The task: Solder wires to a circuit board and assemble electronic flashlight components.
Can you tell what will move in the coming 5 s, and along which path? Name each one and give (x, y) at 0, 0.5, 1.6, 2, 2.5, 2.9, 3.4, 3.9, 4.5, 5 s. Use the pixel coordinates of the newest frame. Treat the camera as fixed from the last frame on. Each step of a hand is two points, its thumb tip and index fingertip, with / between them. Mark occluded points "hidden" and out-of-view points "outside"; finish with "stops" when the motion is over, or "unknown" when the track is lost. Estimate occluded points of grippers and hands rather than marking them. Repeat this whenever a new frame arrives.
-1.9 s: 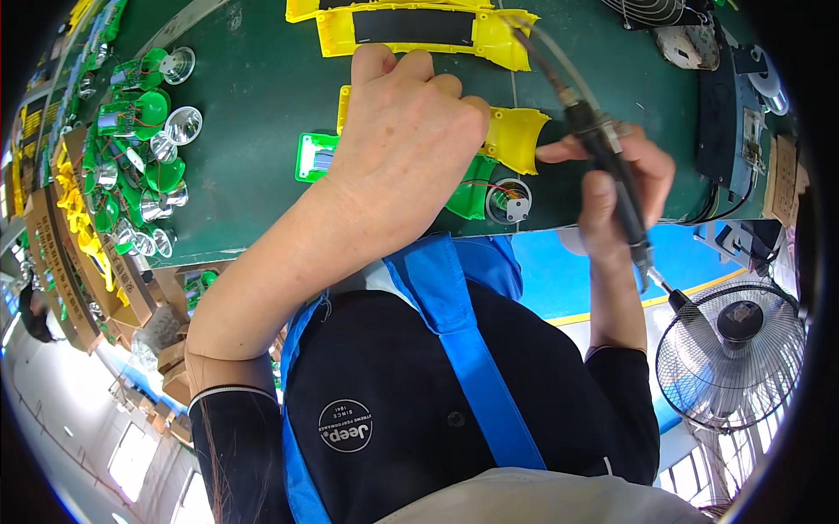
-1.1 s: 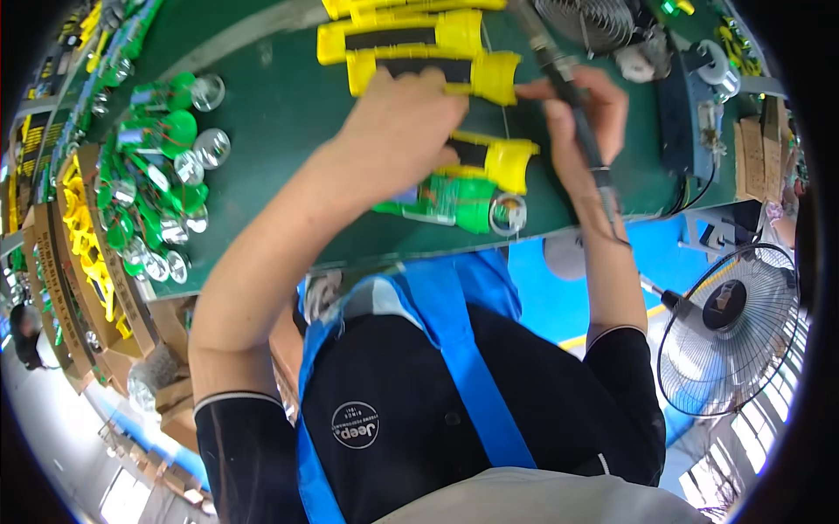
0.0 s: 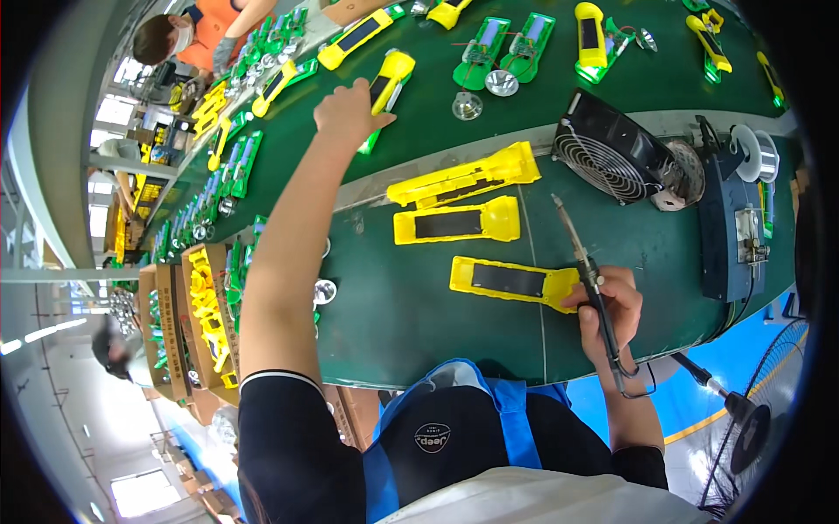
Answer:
soldering iron: (591, 286) (588, 298) (572, 261) (617, 330) (586, 334) (580, 336) (586, 332) (595, 317) (589, 309) (537, 296)
wired yellow and green flashlight assembly: (383, 92) (359, 102) hidden hidden hidden hidden hidden hidden hidden hidden
yellow shell with solar panel: (514, 282) (510, 290) (485, 263) (484, 261) stops
green flashlight body with reflector: (528, 47) (523, 48) (467, 310) (501, 310) (496, 307) (497, 307) (496, 308) (497, 308) (460, 338) (446, 342)
left hand: (388, 121)/(358, 96) (534, 46)/(527, 19) (432, 333)/(437, 292) (475, 346)/(482, 340) (476, 317)/(477, 317) (475, 316)/(478, 317) (474, 318)/(477, 318) (475, 319)/(477, 319) (457, 351)/(458, 328) (500, 345)/(498, 339)
right hand: (581, 306)/(599, 283) (576, 321)/(597, 294) (559, 271)/(570, 235) (637, 340)/(626, 327) (583, 330)/(589, 321) (577, 333)/(585, 325) (588, 330)/(594, 318) (597, 326)/(607, 304) (586, 332)/(606, 290) (522, 308)/(531, 283)

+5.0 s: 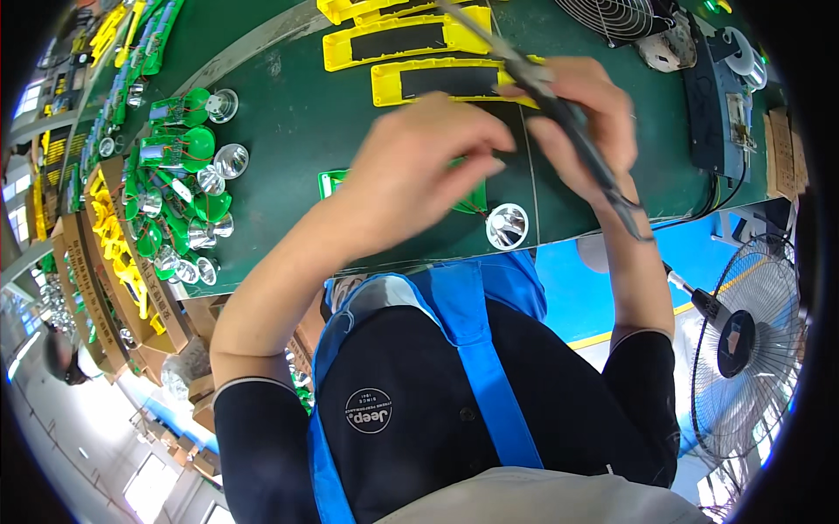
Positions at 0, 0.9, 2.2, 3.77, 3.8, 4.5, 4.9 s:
soldering iron: (551, 102) (574, 132) (588, 138) (595, 135) (595, 135) (625, 140) (625, 147)
yellow shell with solar panel: (452, 81) (493, 134) stops
left hand: (494, 181)/(492, 171) (435, 130)/(432, 125) (434, 128)/(430, 124) (475, 136)/(470, 142) (476, 136)/(470, 142) (477, 136)/(464, 140) (479, 130)/(464, 136)
right hand: (526, 123)/(546, 80) (566, 116)/(567, 121) (602, 136)/(589, 120) (593, 121)/(592, 123) (592, 121)/(592, 123) (639, 132)/(621, 130) (640, 136)/(623, 134)

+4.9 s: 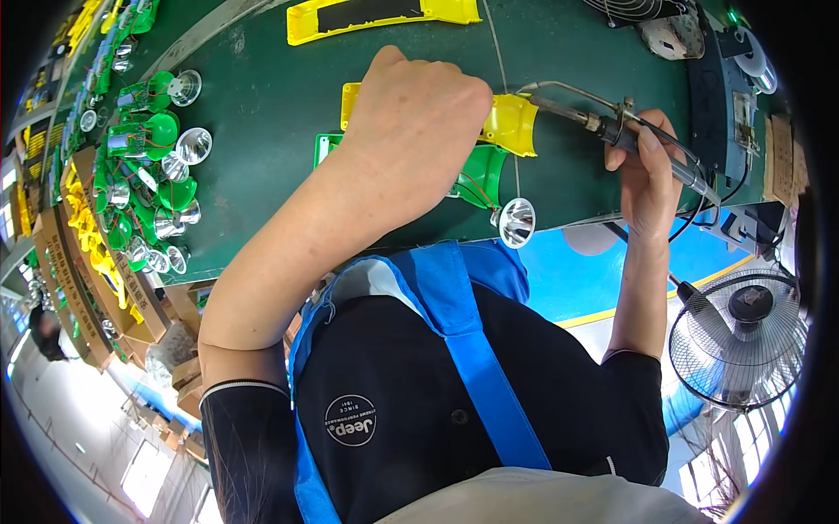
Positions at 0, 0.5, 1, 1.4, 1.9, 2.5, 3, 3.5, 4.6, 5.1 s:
soldering iron: (627, 139) (634, 144) (619, 137) (602, 156) (574, 163) (585, 170) (568, 178) (603, 156) (587, 91) (576, 100)
yellow shell with solar panel: (494, 121) (494, 121) (494, 121) (494, 121) (494, 121) (494, 121) (494, 121) (494, 121) (292, 64) outside
green flashlight body with reflector: (469, 176) (469, 176) (469, 176) (469, 176) (469, 176) (469, 176) (469, 176) (469, 176) (359, 84) outside
yellow shell with solar panel: (378, 12) (378, 12) (378, 12) (378, 12) hidden hidden hidden hidden (485, 77) (479, 77)
left hand: (464, 110)/(446, 116) (440, 127)/(418, 110) (357, 225)/(352, 216) (420, 188)/(415, 187) (409, 181)/(415, 179) (414, 177)/(415, 178) (422, 174)/(410, 179) (422, 174)/(410, 179) (275, 140)/(223, 119) unknown
right hand: (646, 130)/(625, 125) (657, 143)/(635, 135) (644, 137)/(619, 122) (623, 145)/(601, 140) (575, 148)/(571, 148) (598, 158)/(586, 153) (569, 168)/(567, 157) (624, 147)/(605, 146) (565, 103)/(593, 79) (550, 123)/(578, 92)

